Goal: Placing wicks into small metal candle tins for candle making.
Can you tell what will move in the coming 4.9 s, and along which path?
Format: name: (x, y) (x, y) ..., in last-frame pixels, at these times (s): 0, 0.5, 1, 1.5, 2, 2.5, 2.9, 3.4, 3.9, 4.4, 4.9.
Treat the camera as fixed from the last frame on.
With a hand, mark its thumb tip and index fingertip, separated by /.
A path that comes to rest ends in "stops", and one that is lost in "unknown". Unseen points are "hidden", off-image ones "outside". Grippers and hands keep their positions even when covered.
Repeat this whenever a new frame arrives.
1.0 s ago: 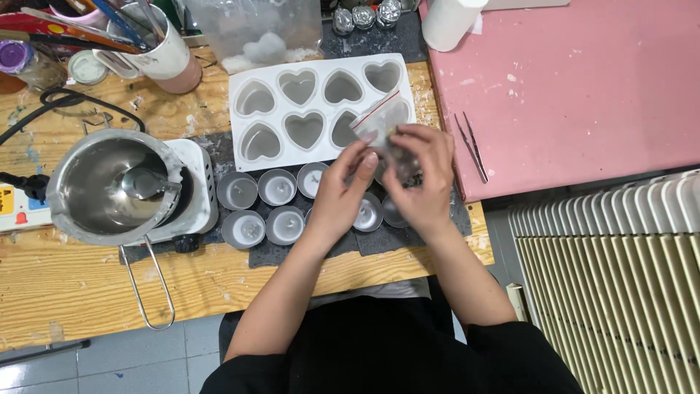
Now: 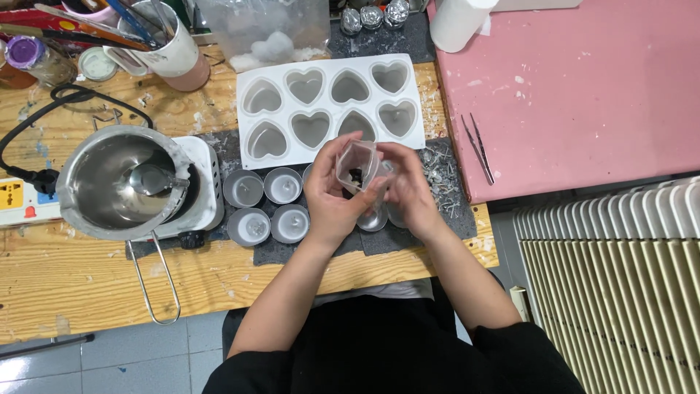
small clear zip bag of beads: (359, 167) (385, 173) (460, 140) (508, 120) (508, 94) (502, 79) (502, 66) (497, 63) (497, 65) (501, 63) (493, 63)
left hand: (383, 183)/(356, 137) (404, 186)/(382, 142) (477, 177)/(476, 102) (492, 145)/(514, 75) (473, 107)/(503, 52) (470, 105)/(477, 64) (473, 105)/(470, 72) (476, 105)/(472, 66) (474, 104)/(472, 62) (473, 101)/(468, 57) (476, 95)/(474, 56)
right hand: (399, 179)/(385, 145) (416, 149)/(386, 158) (482, 126)/(457, 112) (558, 123)/(530, 119) (552, 92)/(541, 89) (525, 59)/(542, 54) (521, 57)/(532, 43) (522, 56)/(521, 49) (509, 56)/(513, 44) (534, 61)/(508, 49) (510, 63)/(498, 46)

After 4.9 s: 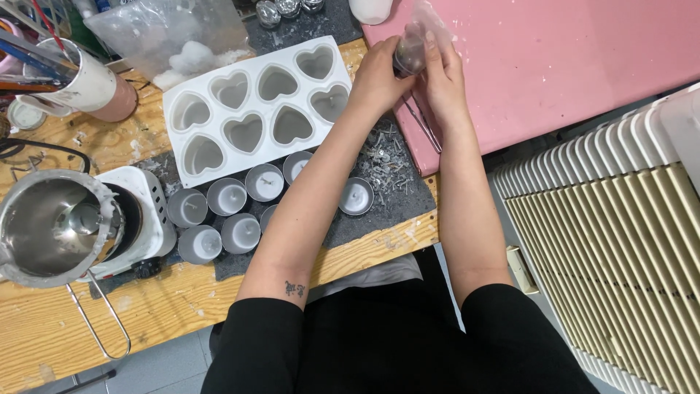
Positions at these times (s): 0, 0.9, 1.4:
small clear zip bag of beads: (418, 42) (408, 34) (394, 29)
left hand: (412, 77)/(400, 37) (422, 67)/(400, 41) (409, 59)/(388, 34)
right hand: (430, 40)/(418, 23) (446, 35)/(416, 29) (441, 35)/(415, 32)

